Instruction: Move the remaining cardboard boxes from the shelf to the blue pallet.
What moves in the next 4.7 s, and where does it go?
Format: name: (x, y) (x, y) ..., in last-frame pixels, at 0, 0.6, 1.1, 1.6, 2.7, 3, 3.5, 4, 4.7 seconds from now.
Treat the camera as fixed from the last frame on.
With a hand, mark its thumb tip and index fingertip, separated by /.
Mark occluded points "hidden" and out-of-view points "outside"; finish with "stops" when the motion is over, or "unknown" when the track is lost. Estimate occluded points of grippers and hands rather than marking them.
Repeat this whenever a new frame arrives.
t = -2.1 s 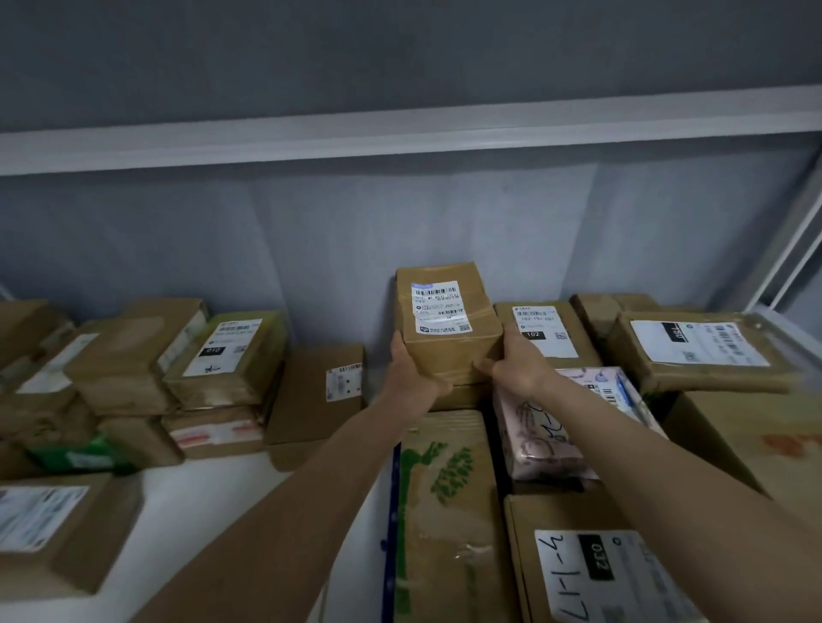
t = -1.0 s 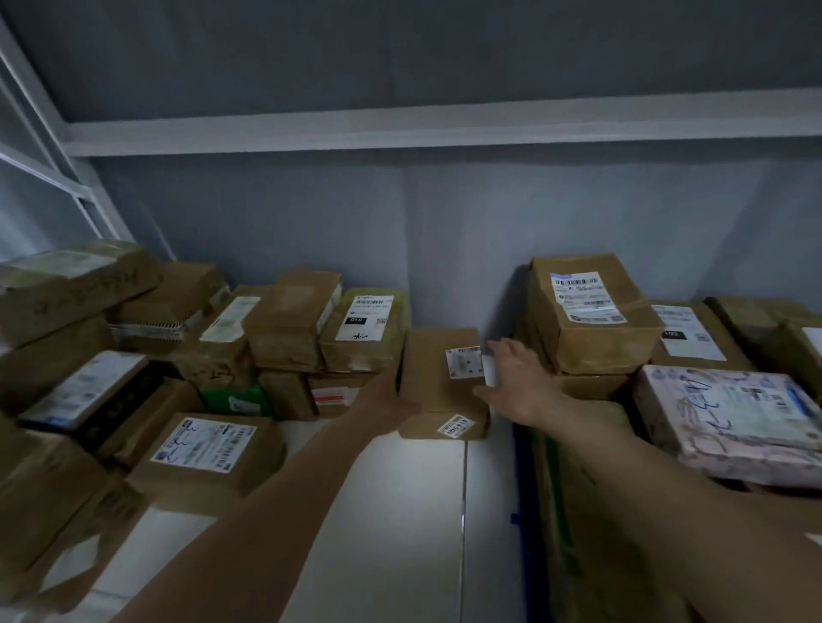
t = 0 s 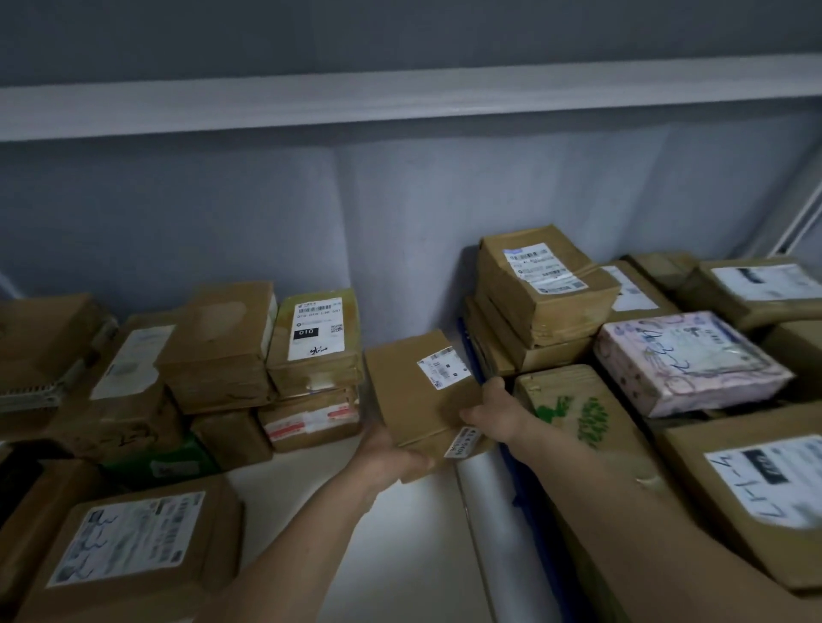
brown box with two small labels: (428, 398) (437, 353) (502, 253) (672, 218) (618, 266) stops
left hand: (438, 467)/(408, 418) (466, 455)/(404, 384) (517, 345)/(455, 311) (721, 279)/(647, 245) (637, 296)/(616, 292) (635, 286)/(626, 271) (508, 325)/(493, 302) (316, 413)/(298, 390) (317, 409)/(293, 374)
right hand: (468, 412)/(484, 390) (491, 387)/(512, 363) (590, 286)/(611, 264) (781, 235)/(793, 223) (717, 277)/(696, 269) (701, 275)/(688, 257) (568, 301)/(552, 279) (382, 388)/(373, 351) (330, 344)/(362, 342)

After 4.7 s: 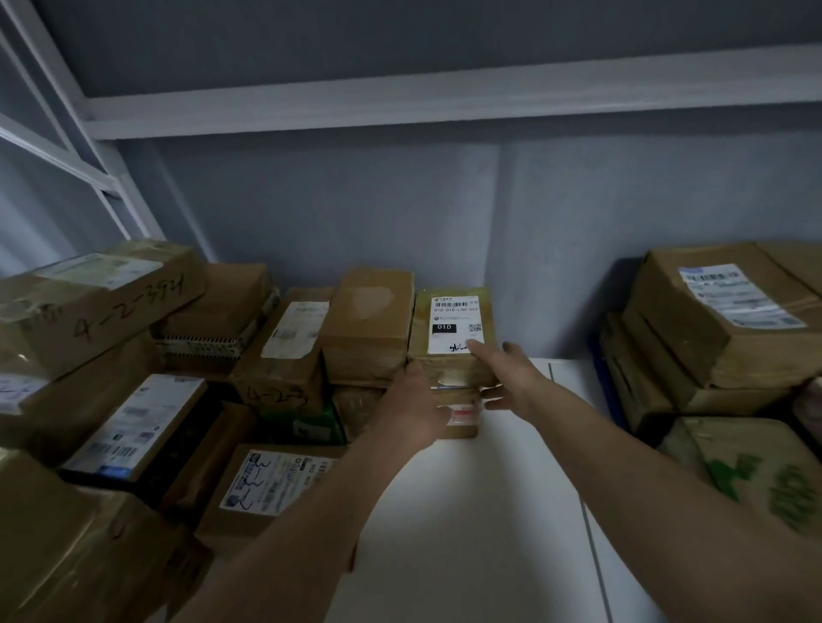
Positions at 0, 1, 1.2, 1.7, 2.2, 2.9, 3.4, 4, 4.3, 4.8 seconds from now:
small yellow-taped box labeled 010: (453, 334) (601, 311) (700, 282) outside outside outside outside outside outside hidden
left hand: (450, 406)/(428, 367) (598, 377)/(546, 349) (673, 359)/(623, 315) outside outside outside outside outside outside outside/(780, 393)
right hand: (468, 344)/(494, 346) (614, 347)/(605, 328) (722, 323)/(690, 299) outside outside outside outside outside outside outside

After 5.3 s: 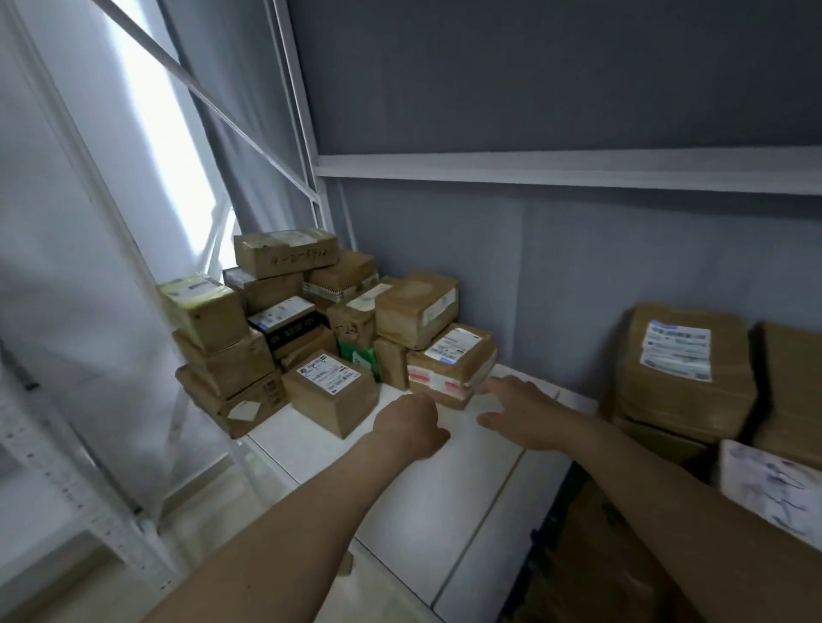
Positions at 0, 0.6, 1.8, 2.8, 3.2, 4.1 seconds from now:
brown box marked 3-3-7: (330, 389) (322, 383) (417, 391) outside outside outside
left hand: (447, 425)/(431, 413) (314, 402)/(300, 366) (387, 404)/(395, 369) outside outside outside
right hand: (472, 411)/(471, 382) (338, 396)/(363, 374) (408, 413)/(459, 364) outside outside outside

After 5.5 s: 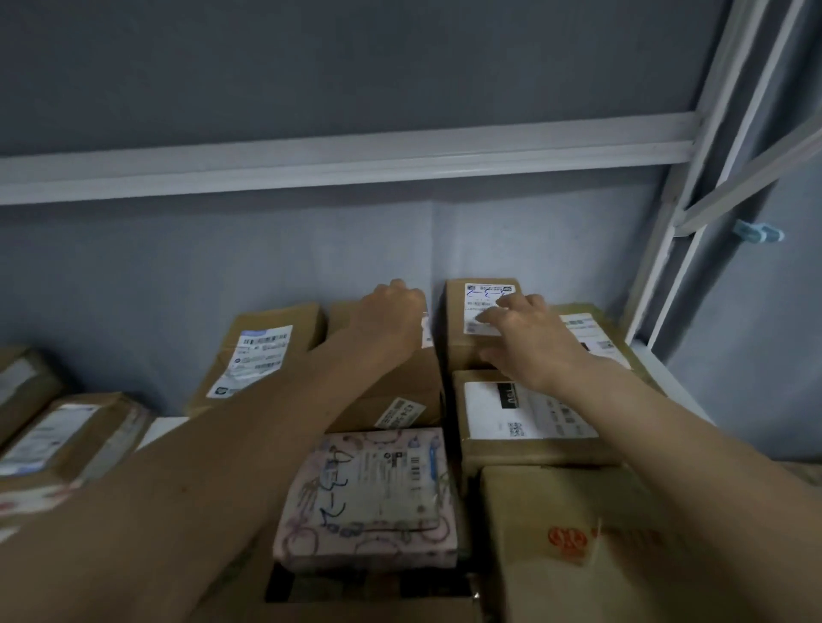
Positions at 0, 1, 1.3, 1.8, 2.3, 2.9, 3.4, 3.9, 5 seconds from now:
brown box with torn label patch: (23, 388) (23, 388) (23, 388) (17, 397) (38, 395) (118, 484) (194, 544) (174, 546) (121, 569)
left hand: (411, 317)/(414, 305) outside outside outside outside outside outside/(68, 571) outside/(77, 570) outside
right hand: (478, 346)/(477, 311) outside outside outside outside outside outside outside/(175, 609) outside

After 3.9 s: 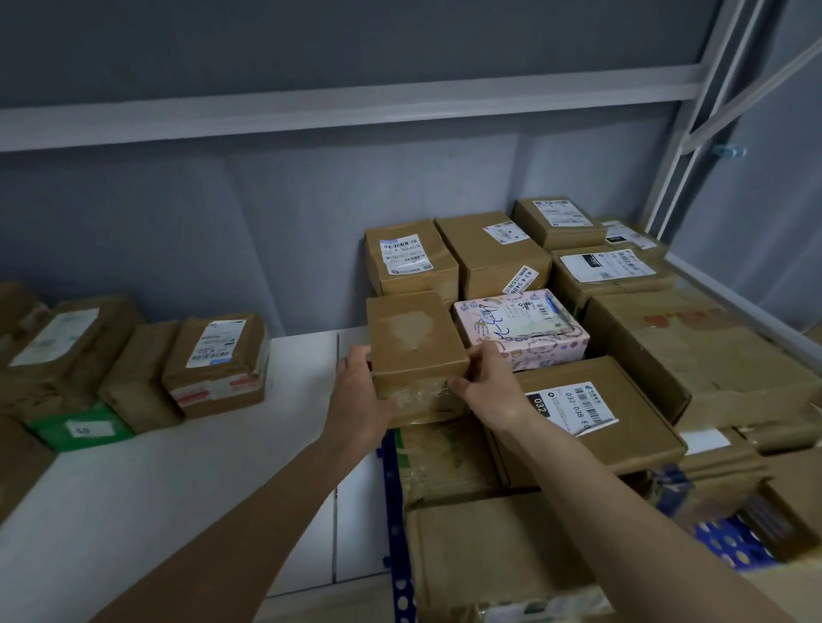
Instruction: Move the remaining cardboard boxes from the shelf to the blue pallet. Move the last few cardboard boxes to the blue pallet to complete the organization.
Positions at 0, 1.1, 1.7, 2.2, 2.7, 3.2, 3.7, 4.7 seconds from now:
yellow-taped box labeled 220: outside outside outside outside outside outside (164, 359) (495, 422)
left hand: (406, 392)/(386, 353) (265, 432)/(238, 394) (58, 538)/(9, 506) outside outside outside (89, 388)/(63, 348) (409, 456)/(399, 421)
right hand: (449, 381)/(459, 361) (336, 396)/(325, 347) (135, 474)/(134, 414) outside outside outside (188, 432)/(247, 336) (531, 435)/(545, 363)

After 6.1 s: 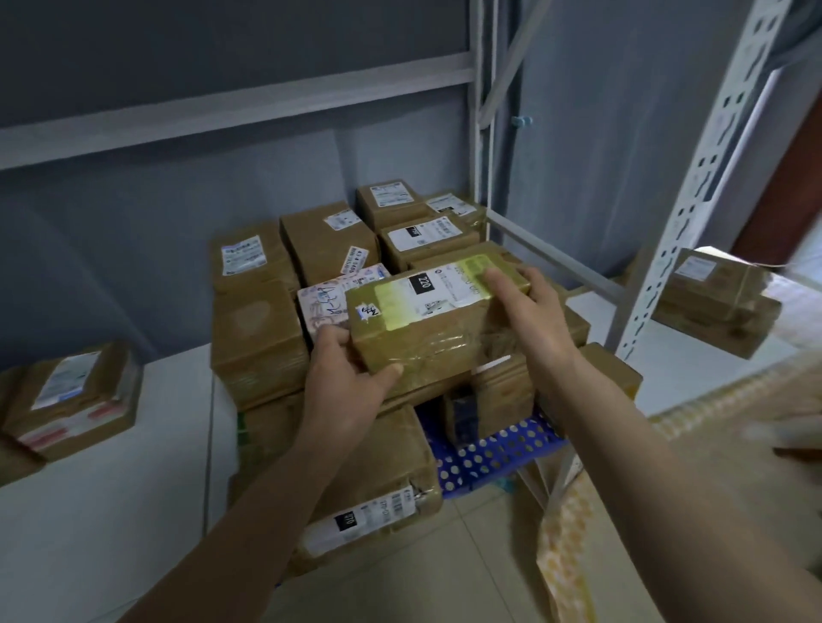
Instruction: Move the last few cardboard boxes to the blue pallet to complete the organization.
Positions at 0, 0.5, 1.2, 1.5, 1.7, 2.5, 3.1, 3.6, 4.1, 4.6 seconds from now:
yellow-taped box labeled 220: (439, 316) (585, 323) (629, 336) (607, 334) (606, 336) (604, 333) hidden hidden hidden hidden
left hand: (400, 365)/(365, 337) (542, 369)/(521, 346) (611, 380)/(579, 368) (570, 379)/(550, 363) (571, 385)/(548, 368) (358, 364)/(340, 352) (13, 499)/outside outside outside outside
right hand: (485, 265)/(500, 260) (640, 268)/(637, 279) (660, 302)/(670, 311) (640, 309)/(654, 317) (638, 310)/(655, 316) (385, 341)/(388, 307) (91, 464)/(90, 407) outside outside outside

